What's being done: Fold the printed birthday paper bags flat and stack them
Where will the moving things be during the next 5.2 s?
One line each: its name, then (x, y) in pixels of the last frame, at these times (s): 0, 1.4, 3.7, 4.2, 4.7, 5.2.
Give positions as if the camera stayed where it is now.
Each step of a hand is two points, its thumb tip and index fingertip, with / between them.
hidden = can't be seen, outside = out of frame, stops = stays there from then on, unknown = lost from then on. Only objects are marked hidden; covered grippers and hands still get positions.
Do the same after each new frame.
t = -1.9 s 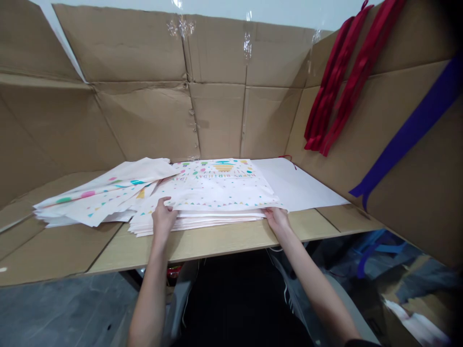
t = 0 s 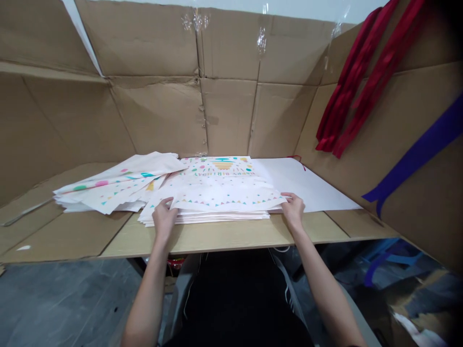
printed birthday paper bag: (223, 186) (222, 188) (207, 186) stops
printed birthday paper bag: (127, 181) (127, 181) (123, 179) (149, 179) (182, 179) (210, 185)
left hand: (174, 210)/(173, 198) (170, 203)/(175, 196) (150, 167)/(138, 165) unknown
right hand: (283, 202)/(280, 195) (278, 203)/(273, 197) (269, 194)/(269, 188) (230, 184)/(226, 180) (198, 170)/(194, 171) (221, 190)/(219, 191)

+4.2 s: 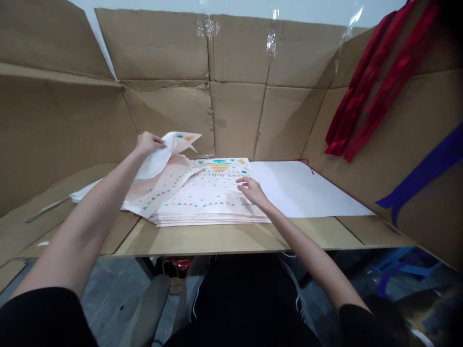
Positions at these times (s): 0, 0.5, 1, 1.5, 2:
printed birthday paper bag: (162, 180) (195, 181) (220, 187) (227, 191) (217, 199)
right hand: (239, 187)/(235, 183) (209, 173)/(205, 174) (230, 192)/(228, 194) (235, 188)/(229, 186) (228, 190)/(228, 184)

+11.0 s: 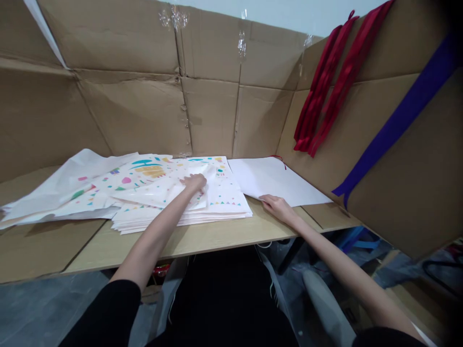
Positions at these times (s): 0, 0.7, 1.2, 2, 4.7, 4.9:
plain white paper sheet: (275, 181) (275, 182) (275, 181) (274, 182) (271, 181) (265, 179)
left hand: (204, 186)/(201, 181) (196, 179)/(196, 181) stops
right hand: (264, 204)/(257, 202) (264, 202)/(261, 203) (265, 199)/(262, 201) (259, 206)/(253, 207) (266, 188)/(271, 191) (272, 179)/(274, 183)

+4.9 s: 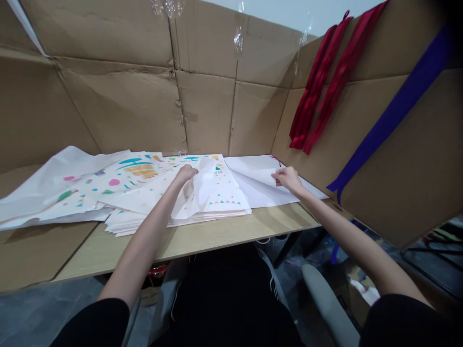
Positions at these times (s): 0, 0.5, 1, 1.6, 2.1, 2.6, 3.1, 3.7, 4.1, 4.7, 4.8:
plain white paper sheet: (264, 175) (251, 180) (248, 183) (250, 182) (253, 182) (246, 185) (255, 187) (262, 186) stops
left hand: (197, 173)/(196, 174) (197, 171)/(195, 175) (193, 173)/(193, 177) (194, 174)/(193, 177) (196, 171)/(195, 177) (193, 168)/(198, 163) (204, 175)/(209, 173) (205, 181)/(211, 175) (205, 185)/(202, 188) (207, 177)/(203, 183) (208, 180)/(204, 184)
right hand: (271, 176)/(273, 180) (221, 175)/(219, 175) (196, 178)/(196, 180) (210, 182)/(208, 182) (207, 178)/(206, 180) (220, 183)/(215, 182) (213, 185)/(211, 180) (213, 185)/(211, 178) (213, 205)/(208, 194) (208, 198)/(206, 190) (207, 199)/(205, 190)

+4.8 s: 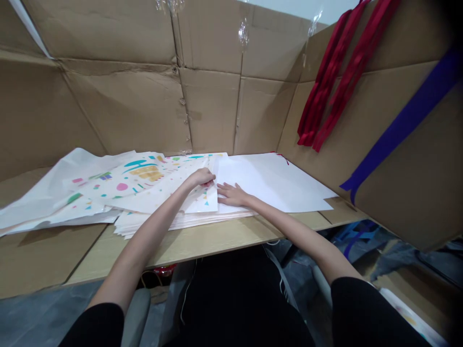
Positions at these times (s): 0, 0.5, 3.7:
right hand: (214, 200)/(212, 191) (210, 204)/(204, 199) (212, 190)/(209, 187)

